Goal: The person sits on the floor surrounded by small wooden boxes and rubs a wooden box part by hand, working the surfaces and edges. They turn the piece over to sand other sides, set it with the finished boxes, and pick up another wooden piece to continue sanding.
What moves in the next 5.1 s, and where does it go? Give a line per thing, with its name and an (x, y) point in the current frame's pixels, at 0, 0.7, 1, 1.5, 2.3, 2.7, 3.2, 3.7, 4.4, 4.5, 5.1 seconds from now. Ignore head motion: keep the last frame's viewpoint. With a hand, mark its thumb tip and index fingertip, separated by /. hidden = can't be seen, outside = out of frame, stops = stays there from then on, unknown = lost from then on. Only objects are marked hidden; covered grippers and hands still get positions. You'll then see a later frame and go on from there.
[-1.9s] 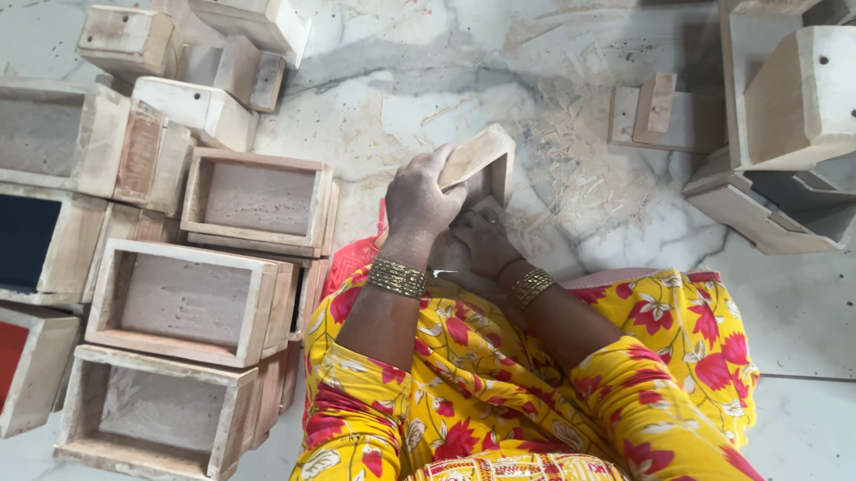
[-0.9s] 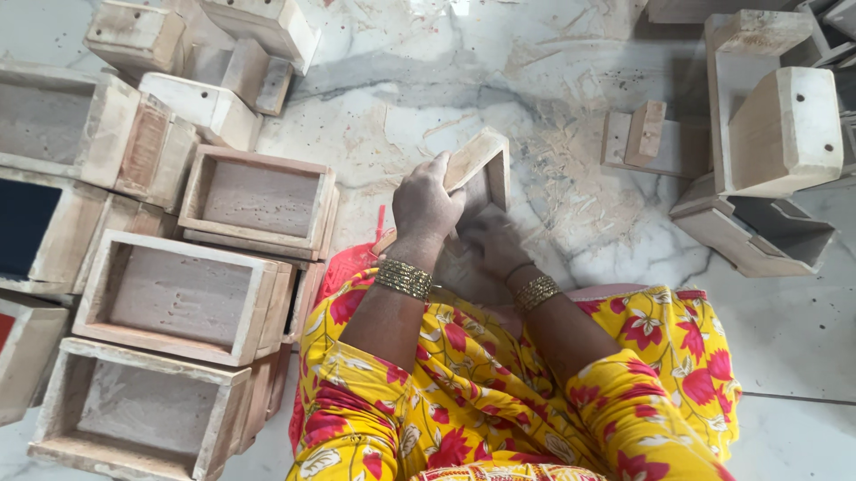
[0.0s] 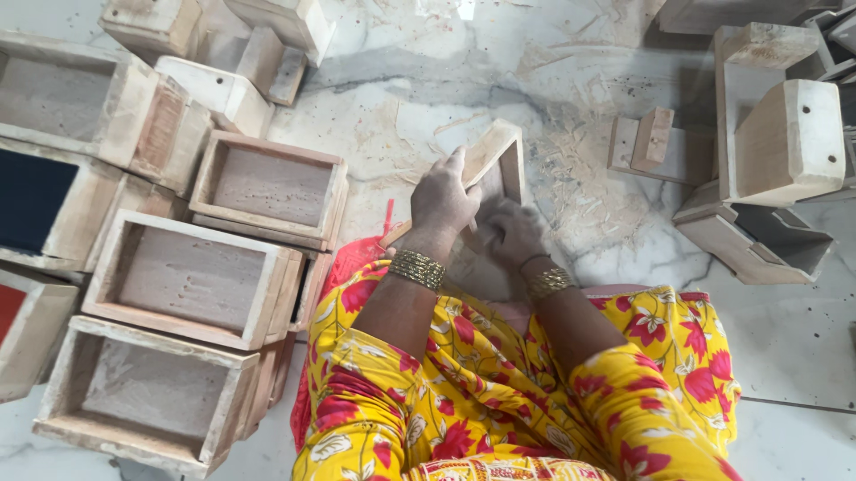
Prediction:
shallow wooden tray box: (490, 174) (487, 191) (502, 204) (520, 212) (496, 205) (472, 174) (461, 175) (477, 182) (459, 184) (456, 183) (450, 185)
dark sandpaper piece: (490, 216) (521, 216) (534, 195) (561, 214) (501, 219) (502, 224) (478, 215) (468, 217) (494, 215) (456, 222) (489, 217)
left hand: (474, 185)/(458, 145) (497, 208)/(483, 160) (496, 200)/(489, 182) (505, 234)/(495, 202) (469, 212)/(480, 201) (460, 212)/(458, 143) (452, 171)/(444, 155) (463, 197)/(458, 166) (452, 189)/(436, 158) (448, 190)/(433, 161) (445, 190)/(427, 162)
right hand: (495, 226)/(484, 219) (502, 231)/(499, 212) (526, 204)/(523, 187) (575, 212)/(552, 196) (528, 238)/(508, 220) (501, 234)/(500, 229) (485, 236)/(489, 192) (479, 252)/(476, 204) (491, 249)/(487, 202) (477, 253)/(475, 204) (478, 251)/(485, 211)

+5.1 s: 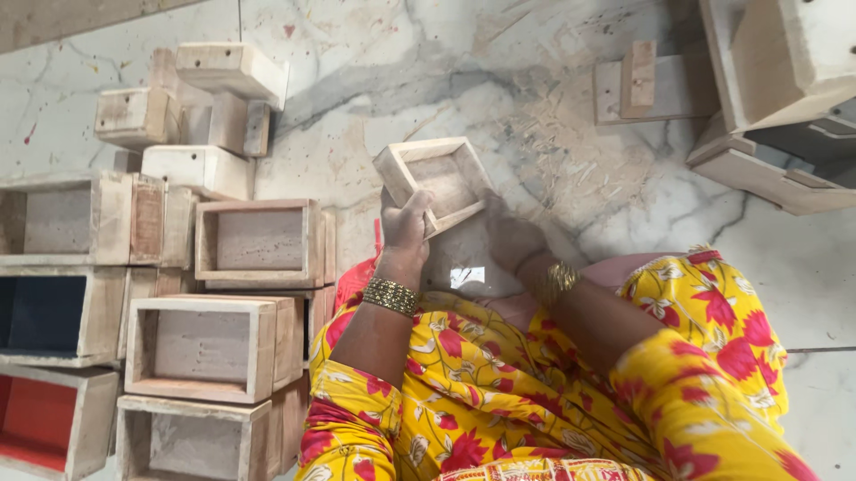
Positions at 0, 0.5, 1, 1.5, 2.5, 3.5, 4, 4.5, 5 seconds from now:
shallow wooden tray box: (433, 184) (436, 183) (442, 185) (452, 176) (461, 176) (509, 209) (490, 198) (455, 179) (460, 227)
dark sandpaper piece: (488, 203) (480, 204) (456, 215) (459, 206) (458, 218) (509, 154) (534, 161) hidden hidden
left hand: (427, 193)/(407, 168) (432, 192)/(424, 174) (434, 190)/(416, 163) (432, 177)/(426, 158) (432, 183)/(421, 155) (477, 222)/(465, 184) (463, 217)/(449, 173) (422, 172)/(429, 161) (428, 178)/(420, 160)
right hand: (485, 241)/(483, 198) (485, 241)/(474, 192) (484, 245)/(471, 201) (492, 227)/(471, 188) (465, 259)/(447, 212) (496, 192)/(497, 148) (521, 176)/(534, 146) (482, 189)/(501, 130) (471, 237)/(466, 227)

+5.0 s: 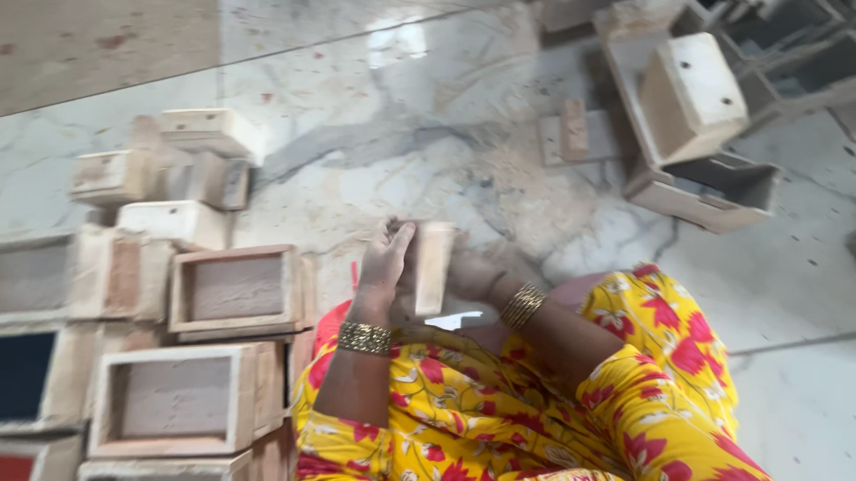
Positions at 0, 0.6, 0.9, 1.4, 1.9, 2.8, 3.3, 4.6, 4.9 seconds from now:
shallow wooden tray box: (433, 267) (447, 251) (438, 243) (451, 241) (437, 246) (437, 231) (398, 249) (200, 288) (198, 293)
dark sandpaper piece: hidden (444, 218) (406, 245) (445, 223) (482, 202) (448, 259) (426, 296) (449, 303) (431, 294)
left hand: (400, 223)/(392, 208) (382, 223)/(404, 215) (365, 218)/(387, 214) (401, 221)/(415, 222) (411, 223)/(419, 236) (403, 211)/(422, 240) (401, 194)/(415, 222) (292, 237)/(285, 240) (301, 241)/(278, 240)
right hand: (444, 277)/(439, 268) (437, 247)/(436, 206) (410, 289)/(416, 239) (440, 250)/(437, 207) (477, 243)/(473, 201) (431, 266)/(415, 228) (469, 240)/(492, 183) (471, 289)/(449, 260) (453, 283)/(447, 271)

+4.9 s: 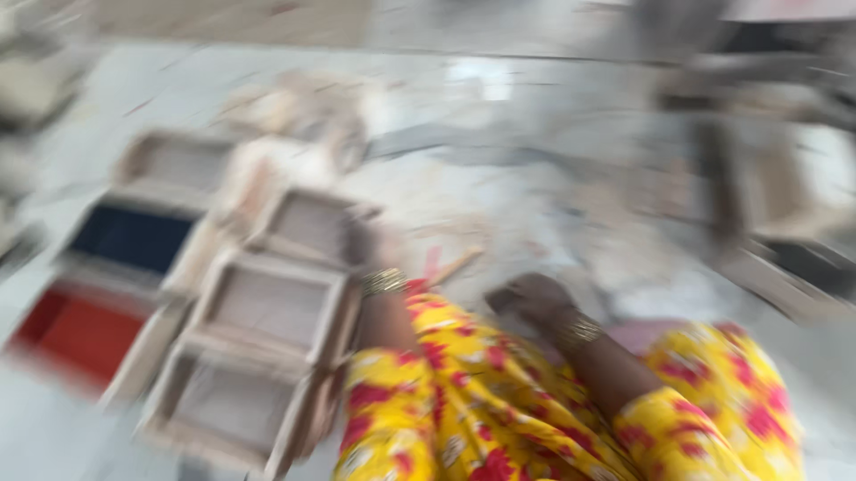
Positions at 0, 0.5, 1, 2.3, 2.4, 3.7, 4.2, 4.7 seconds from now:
dark sandpaper piece: (503, 299) (605, 270) (724, 236) (752, 315) (757, 315) (624, 273) (599, 223) (550, 236)
wooden toy truck chassis with blocks: (776, 187) (776, 187) (785, 165) (787, 172) stops
notched wooden cabin piece: (809, 274) (809, 274) (809, 274) (796, 295) (802, 290) (565, 253) (531, 272) (508, 261)
left hand: (391, 218)/(371, 211) (462, 204)/(447, 183) (489, 243)/(483, 226) (474, 262)/(469, 243) (483, 261)/(478, 241) (552, 304)/(532, 199) (511, 240)/(499, 245) (493, 229)/(487, 234)
right hand: (513, 302)/(509, 289) (759, 293)/(760, 289) (719, 228)/(753, 231) (725, 297)/(728, 294) (738, 299)/(732, 297) (603, 243)/(593, 232) (583, 233)/(589, 214) (537, 257)/(529, 232)

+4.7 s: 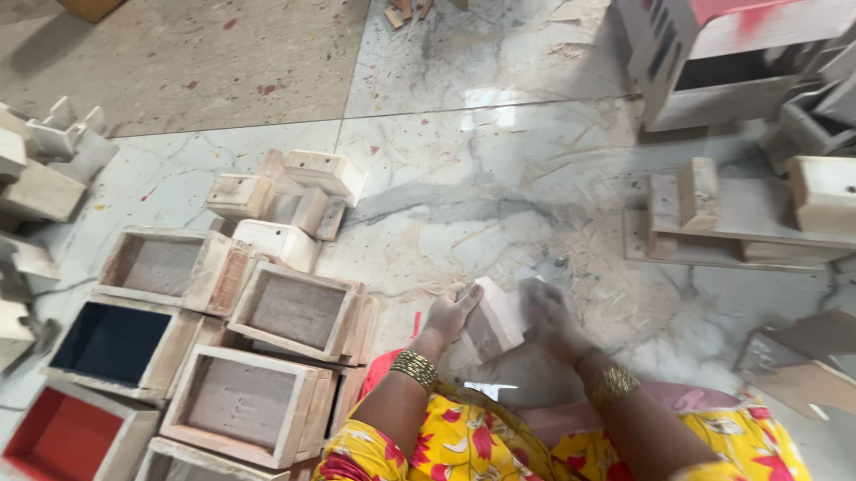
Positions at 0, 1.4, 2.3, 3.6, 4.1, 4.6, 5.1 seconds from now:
dark sandpaper piece: (532, 294) (514, 295) (528, 303) (547, 274) (585, 275) (548, 274) (535, 279)
notched wooden cabin piece: (495, 321) (520, 314) (527, 332) (534, 299) (556, 302) (540, 308) (544, 306)
left hand: (480, 285)/(478, 288) (491, 290)/(488, 284) (506, 301)/(513, 301) (526, 311)/(531, 276) (520, 320)/(525, 291) (513, 324)/(516, 289) (509, 320)/(510, 291)
right hand: (532, 307)/(523, 281) (526, 327)/(520, 301) (535, 328)/(530, 298) (544, 295)/(543, 259) (574, 296)/(583, 258) (527, 305)/(550, 265) (523, 307)/(543, 266)

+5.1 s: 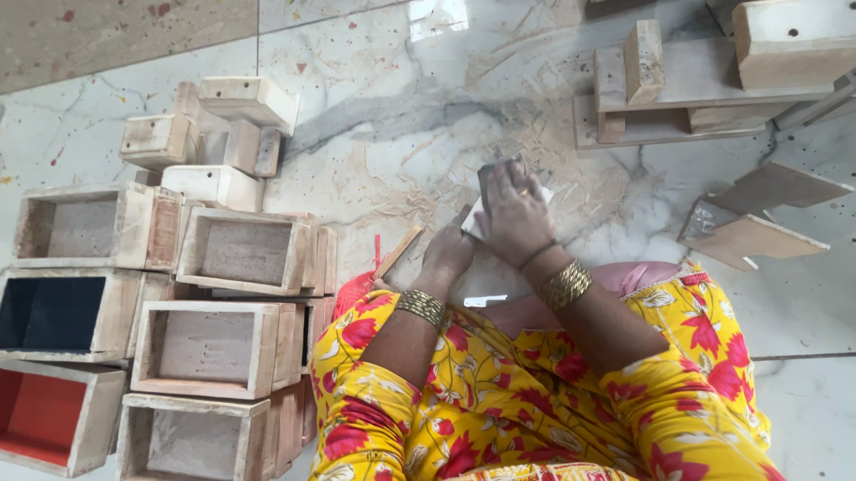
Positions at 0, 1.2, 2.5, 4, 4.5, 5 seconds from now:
dark sandpaper piece: (488, 183) (512, 177) (462, 221) hidden (476, 221) (475, 237)
notched wooden cabin piece: (500, 210) (459, 221) (442, 213) (444, 214) (459, 211) (472, 210)
left hand: (468, 230)/(467, 201) (434, 197)/(440, 198) (419, 199)/(372, 197) (443, 215)/(397, 182) (462, 229)/(416, 172) (459, 241)/(426, 173)
right hand: (479, 213)/(495, 168) (507, 184)/(509, 171) (450, 260)/(450, 231) (497, 207)/(495, 167) (464, 253)/(452, 236) (476, 265)/(460, 250)

